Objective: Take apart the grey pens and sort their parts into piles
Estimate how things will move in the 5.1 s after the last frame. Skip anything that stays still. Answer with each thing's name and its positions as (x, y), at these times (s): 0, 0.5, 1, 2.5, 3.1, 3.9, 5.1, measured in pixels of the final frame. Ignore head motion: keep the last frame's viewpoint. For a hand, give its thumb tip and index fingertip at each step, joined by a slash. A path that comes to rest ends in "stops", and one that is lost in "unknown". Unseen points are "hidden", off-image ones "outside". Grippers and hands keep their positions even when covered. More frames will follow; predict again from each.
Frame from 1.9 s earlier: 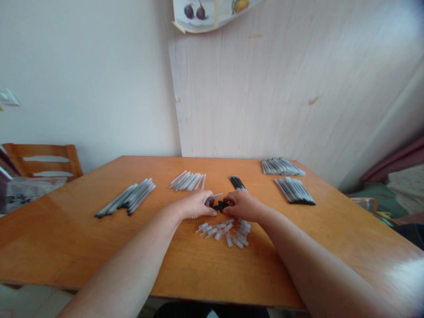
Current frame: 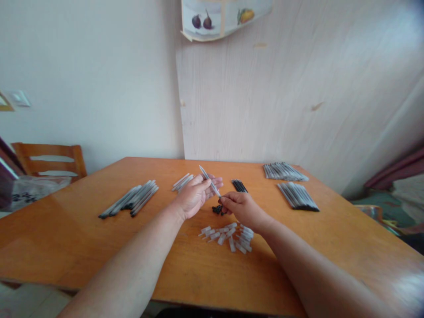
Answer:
left hand: (212, 182)/(212, 180) (216, 183)/(215, 183) (217, 182)/(213, 186) (216, 183)/(215, 187) (217, 184)/(215, 188) (217, 184)/(215, 188) (213, 183)/(213, 185)
right hand: (221, 200)/(222, 208) (224, 198)/(224, 206) (224, 199)/(226, 201) (224, 199)/(227, 200) (223, 201)/(227, 201) (226, 200)/(226, 203) (230, 200)/(230, 202)

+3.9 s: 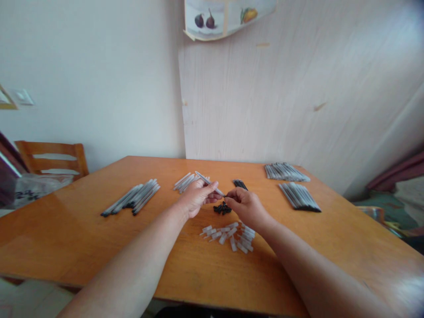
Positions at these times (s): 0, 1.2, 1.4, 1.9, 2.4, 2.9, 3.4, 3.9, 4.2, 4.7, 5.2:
grey pen barrel: (209, 184) (207, 183) (205, 183) (205, 183) (206, 184) (201, 180) (180, 174) (180, 172) (181, 172) (176, 168) (181, 172)
small black pen tip: (225, 196) (229, 196) (231, 197) (231, 204) hidden hidden hidden hidden hidden hidden hidden
black ink refill: hidden hidden hidden hidden (225, 196) (218, 190) (242, 182) (246, 188) stops
left hand: (218, 184)/(216, 188) (214, 182)/(214, 184) (213, 182)/(213, 183) (213, 182)/(212, 184) (214, 183)/(214, 185) (209, 180)/(208, 182) (189, 174)/(189, 177) (194, 177)/(190, 177) (195, 178)/(189, 177) (184, 175)/(182, 175) (179, 183)/(179, 180)
right hand: (227, 199)/(227, 202) (231, 200)/(231, 201) (233, 200)/(232, 201) (232, 203)/(233, 206) (232, 197)/(231, 202) (232, 199)/(233, 202) (252, 190)/(254, 195) (255, 195)/(256, 199) stops

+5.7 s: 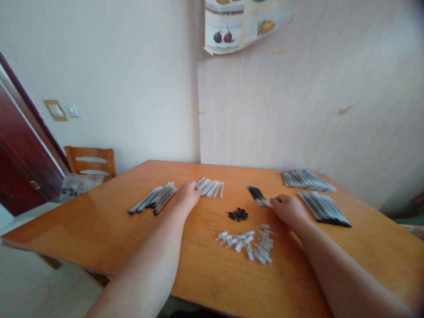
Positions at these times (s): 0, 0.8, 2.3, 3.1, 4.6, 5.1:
grey pen barrel: hidden hidden (171, 196) (238, 200) stops
left hand: (198, 189)/(198, 190) (198, 187)/(196, 190) (183, 188)/(181, 186) (244, 201)/(242, 203) (248, 204)/(246, 204) (243, 201)/(243, 200)
right hand: (272, 200)/(274, 207) (272, 200)/(274, 208) (270, 195)/(271, 203) (248, 198)/(249, 209) (249, 196)/(250, 208) (255, 192)/(255, 203)

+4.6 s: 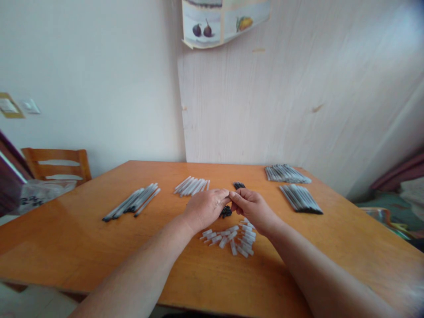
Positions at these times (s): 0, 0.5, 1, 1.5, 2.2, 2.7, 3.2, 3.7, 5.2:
grey pen barrel: (222, 196) (221, 195) (222, 197) (210, 189) (208, 187) (206, 192) (212, 187) stops
translucent pen cap: (231, 194) (233, 193) (234, 195) (244, 191) (237, 218) (235, 224) stops
small black pen tip: hidden hidden hidden hidden hidden (207, 210) (223, 204) (225, 200) (227, 200)
left hand: (231, 201)/(230, 201) (226, 198)/(226, 198) (228, 201)/(228, 200) (215, 190)/(215, 193) (214, 190)/(215, 188) (211, 184)/(209, 183) (210, 182)/(209, 181) (217, 186)/(216, 186) (217, 186)/(215, 189)
right hand: (232, 193)/(233, 204) (237, 189)/(238, 199) (235, 193)/(237, 199) (249, 191)/(249, 192) (242, 220)/(238, 222) (237, 222)/(236, 227) (225, 207)/(227, 216) (226, 202)/(229, 211) (226, 204)/(229, 205)

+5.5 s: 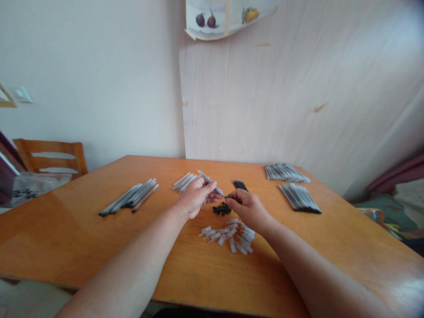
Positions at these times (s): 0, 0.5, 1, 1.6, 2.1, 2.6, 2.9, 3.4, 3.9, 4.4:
grey pen barrel: (212, 184) (212, 184) (211, 183) (204, 182) (205, 182) (207, 185) (205, 182) (183, 175) (186, 178) (185, 174)
small black pen tip: (227, 197) (226, 197) (227, 197) (231, 198) (232, 206) hidden hidden hidden hidden hidden
black ink refill: hidden hidden hidden hidden hidden (225, 194) (221, 191) (243, 180) (245, 189) (245, 189)
left hand: (217, 182)/(215, 186) (218, 182)/(215, 186) (216, 181)/(214, 186) (208, 179)/(208, 181) (209, 180)/(209, 181) (213, 182)/(213, 184) (210, 180)/(210, 182) (187, 173)/(188, 176) (190, 178)/(191, 179) (194, 182)/(191, 177)
right hand: (227, 200)/(229, 204) (227, 202)/(230, 203) (228, 201)/(229, 203) (232, 201)/(232, 203) (234, 206)/(233, 208) (231, 197)/(230, 202) (232, 199)/(234, 204) (252, 190)/(254, 196) (251, 194)/(254, 199) (251, 193)/(254, 200)

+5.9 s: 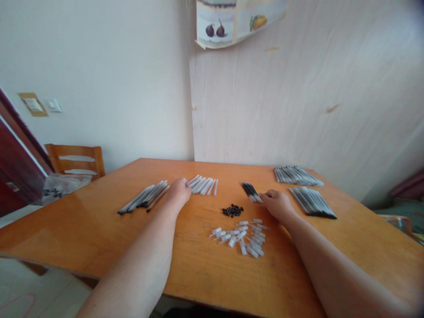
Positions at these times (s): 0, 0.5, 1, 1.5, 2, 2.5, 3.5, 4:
grey capped pen: hidden (158, 197) (158, 197) (159, 197) (162, 190) (200, 179) (234, 198) (235, 197)
left hand: (187, 188)/(188, 187) (187, 187)/(188, 186) (175, 188)/(173, 186) (171, 190)/(169, 187) (170, 191)/(169, 189) (201, 181)/(202, 176) (240, 201)/(237, 206) (241, 201)/(240, 196)
right hand: (261, 195)/(264, 203) (261, 195)/(264, 203) (261, 194)/(265, 203) (260, 194)/(263, 202) (260, 194)/(264, 202) (253, 191)/(257, 200) (241, 194)/(244, 204) (245, 193)/(246, 201)

